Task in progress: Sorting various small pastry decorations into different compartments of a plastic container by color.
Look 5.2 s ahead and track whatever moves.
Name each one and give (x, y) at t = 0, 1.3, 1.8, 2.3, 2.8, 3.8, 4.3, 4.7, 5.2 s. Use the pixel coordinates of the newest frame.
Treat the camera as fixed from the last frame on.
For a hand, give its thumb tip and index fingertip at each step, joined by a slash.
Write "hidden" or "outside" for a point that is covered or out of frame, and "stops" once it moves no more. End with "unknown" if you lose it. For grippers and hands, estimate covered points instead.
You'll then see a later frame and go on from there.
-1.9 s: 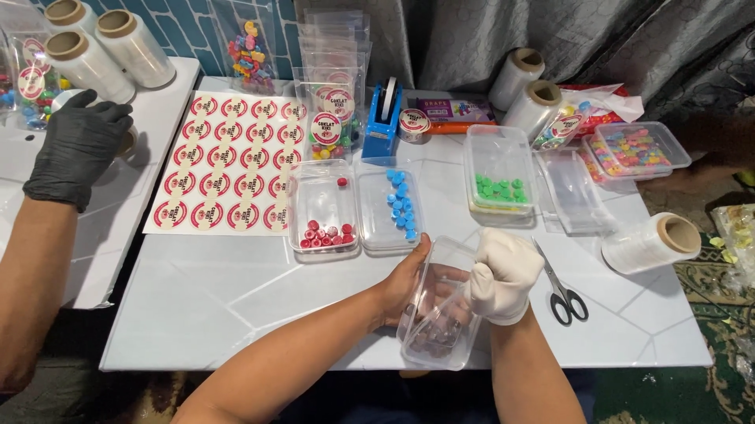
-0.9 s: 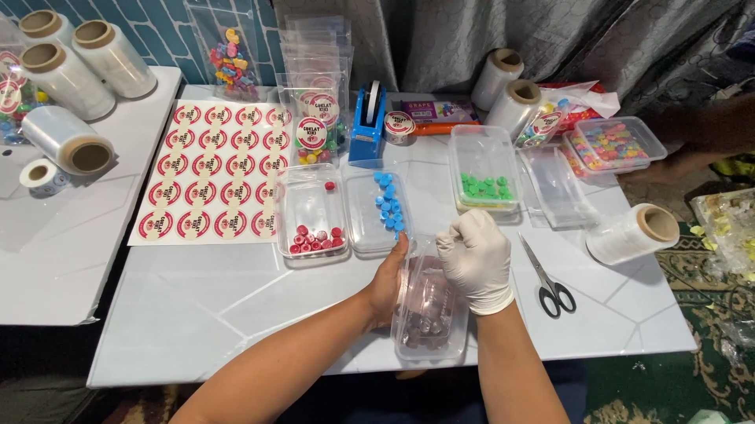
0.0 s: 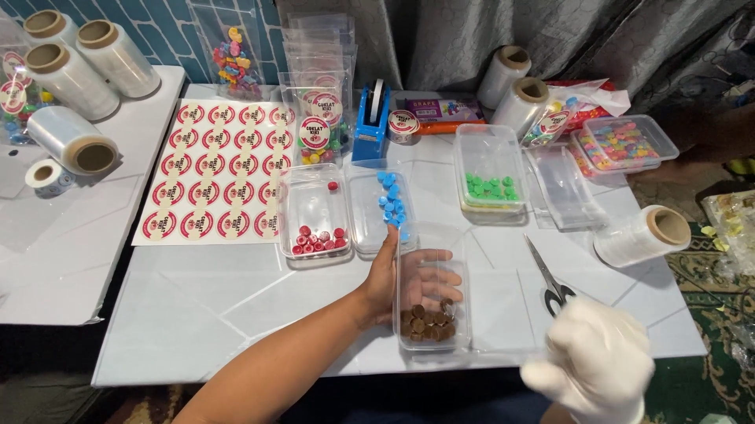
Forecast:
clear container of brown decorations: (431, 300) (500, 312) (472, 299) (469, 275) (472, 270) (475, 265) (465, 227) (454, 209) (446, 202)
clear container of yellow decorations: (492, 210) (492, 210) (492, 210) (492, 210) (492, 210) (530, 160) (560, 162) (563, 161) (487, 210)
clear container of green decorations: (490, 170) (490, 170) (490, 170) (490, 170) (490, 170) (536, 144) (566, 145) (568, 146) (494, 195)
clear plastic lid: (507, 336) (491, 309) hidden hidden hidden hidden hidden hidden hidden
clear plastic lid: (490, 165) (490, 165) (490, 165) (490, 165) (490, 165) (536, 138) (566, 139) (569, 139) (493, 189)
left hand: (389, 225)/(453, 259) (427, 253)/(439, 247) (434, 340)/(403, 321) (449, 334)/(412, 318) (457, 320)/(447, 311) (461, 306)/(450, 302) (449, 260)/(449, 264) (435, 237)/(434, 239) (444, 231)/(431, 202)
right hand: (528, 374)/(553, 346) (535, 326)/(529, 299) (510, 325)/(506, 302) (503, 293)/(501, 279) (540, 196)/(551, 180) (554, 172)/(563, 157) (588, 171)/(607, 166) (592, 175)/(606, 171) (548, 202)/(548, 184)

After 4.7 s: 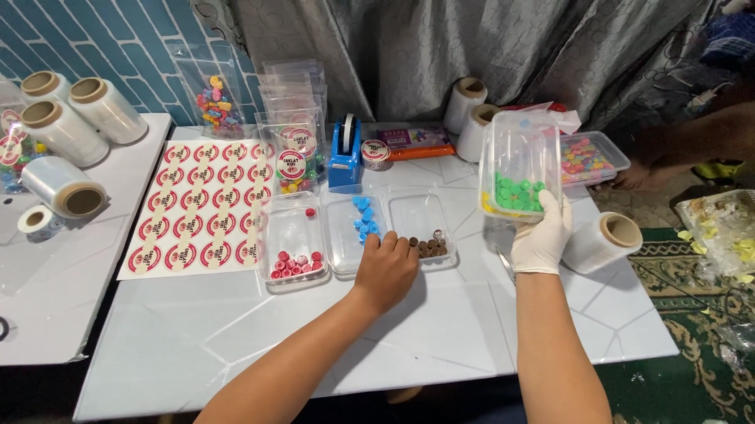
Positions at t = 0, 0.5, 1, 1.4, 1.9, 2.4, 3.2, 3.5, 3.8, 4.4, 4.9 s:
clear container of yellow decorations: (516, 179) (449, 228) (416, 273) (404, 263) (419, 287) (393, 281) (418, 313) (418, 308) (423, 315) (426, 324) (422, 325)
clear container of green decorations: (521, 165) (458, 215) (472, 242) (506, 223) (498, 230) stops
clear plastic lid: hidden hidden (413, 266) (402, 255) (419, 280) (393, 275) (419, 306) (418, 301) (424, 308) (425, 317) (422, 317)
clear plastic lid: (521, 159) (457, 208) (472, 236) (506, 218) (498, 225) stops
left hand: (406, 257)/(405, 259) (407, 250)/(396, 224) (387, 247)/(393, 240) (383, 245)/(389, 239) (400, 267)/(406, 254) (353, 245)/(407, 234) (390, 280)/(427, 261) (386, 275)/(427, 265) (392, 278)/(439, 274) (396, 271)/(453, 288) (390, 265)/(450, 279)
right hand: (545, 190)/(558, 186) (505, 218)/(504, 201) (522, 254)/(510, 242) (541, 241)/(541, 231) (442, 230)/(432, 211) (414, 215)/(404, 214) (424, 210)/(433, 241) (433, 211)/(441, 246) (437, 215)/(452, 248) (391, 240)/(416, 257) (389, 241)/(407, 269)

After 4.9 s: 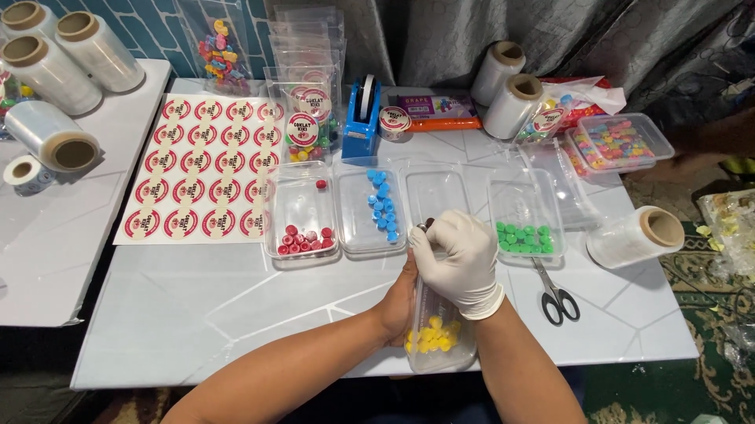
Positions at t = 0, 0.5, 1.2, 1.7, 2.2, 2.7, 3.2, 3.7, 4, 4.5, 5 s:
clear container of yellow decorations: (441, 316) (444, 321) (441, 319) (441, 311) (398, 258) (403, 260) (438, 285) (434, 308) (432, 312) (346, 309) (305, 296)
clear plastic lid: (445, 310) (448, 315) (448, 312) (463, 327) (502, 354) (458, 328) (429, 335) hidden hidden hidden hidden
left hand: (410, 250)/(473, 268) (415, 247)/(471, 266) (419, 242)/(474, 266) (399, 239)/(462, 264) (324, 212)/(404, 204) (340, 217)/(405, 205) (359, 247)/(402, 214) (379, 262)/(394, 249) (411, 292)/(400, 271) (357, 346)/(355, 341) (321, 329)/(318, 322)
right hand: (413, 225)/(431, 257) (399, 243)/(430, 257) (430, 231)/(442, 260) (503, 300)/(506, 309) (565, 412)/(570, 407) (467, 358)/(475, 305) (441, 340)/(488, 263) (449, 364)/(470, 276) (441, 363)/(465, 279) (380, 355)/(367, 276) (371, 342)/(369, 273)

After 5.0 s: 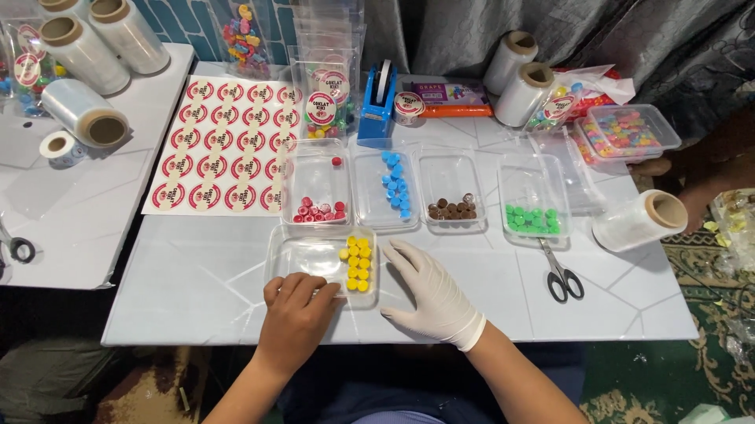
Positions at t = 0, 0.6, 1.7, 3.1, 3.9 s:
left hand: (336, 297)/(334, 290) (331, 292)/(326, 281) (330, 294)/(316, 280) (334, 295)/(312, 278) (339, 306)/(311, 293)
right hand: (383, 310)/(383, 245) (453, 242)/(467, 206) (390, 229)/(404, 167) (437, 228)/(473, 167) (580, 205)/(575, 211)

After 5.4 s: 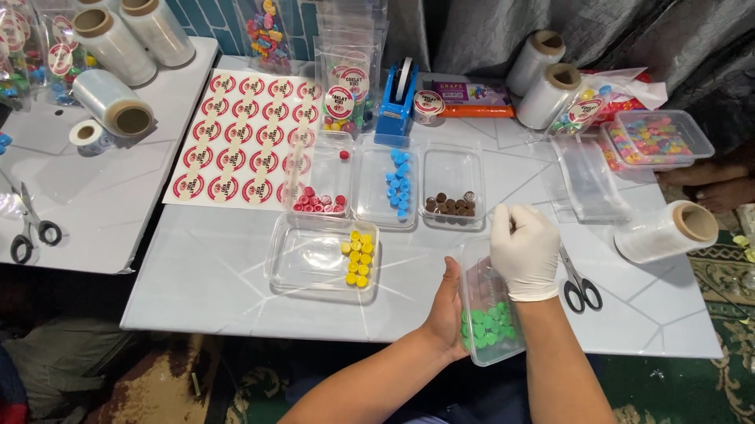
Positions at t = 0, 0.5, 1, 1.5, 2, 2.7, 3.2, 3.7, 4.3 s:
clear plastic lid: (492, 300) (490, 302) (487, 297) (493, 314) (494, 316) (513, 303) (631, 268) (521, 204) (521, 201)
left hand: (448, 257)/(506, 262) (445, 257)/(504, 259) (445, 258)/(502, 257) (453, 258)/(515, 265) (452, 256)/(512, 263) (438, 261)/(497, 268) (426, 257)/(484, 261) stops
right hand: (509, 213)/(520, 240) (514, 213)/(519, 241) (504, 213)/(514, 242) (443, 236)/(465, 257) (453, 236)/(470, 261) (545, 267)/(564, 291) (745, 305)/(733, 310) (501, 207)/(517, 227) (504, 223)/(513, 197)

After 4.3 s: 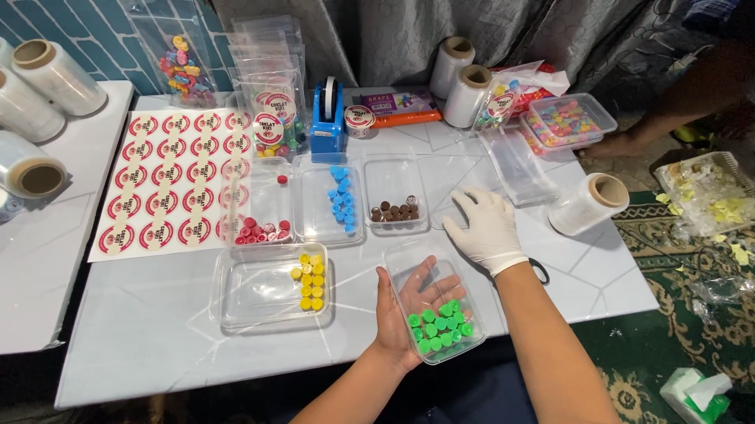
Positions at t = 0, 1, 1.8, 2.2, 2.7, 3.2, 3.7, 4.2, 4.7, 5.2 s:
clear container of green decorations: (433, 304) (481, 188) (452, 194) (452, 190) stops
left hand: (377, 268)/(435, 259) (389, 268)/(442, 264) (416, 273)/(445, 268) (442, 316)/(442, 293) (333, 305)/(349, 300) (319, 289)/(333, 285) (429, 345)/(424, 339) (523, 353)/(475, 265) (475, 315)/(478, 307) (499, 378)/(489, 375)
right hand: (446, 221)/(451, 195) (524, 209)/(511, 197) (456, 232)/(486, 174) (457, 229)/(482, 175) (461, 227)/(474, 183) (459, 222)/(472, 179) (513, 199)/(494, 183) (532, 243)/(508, 185) (561, 230)/(549, 199) (568, 217)/(559, 196)

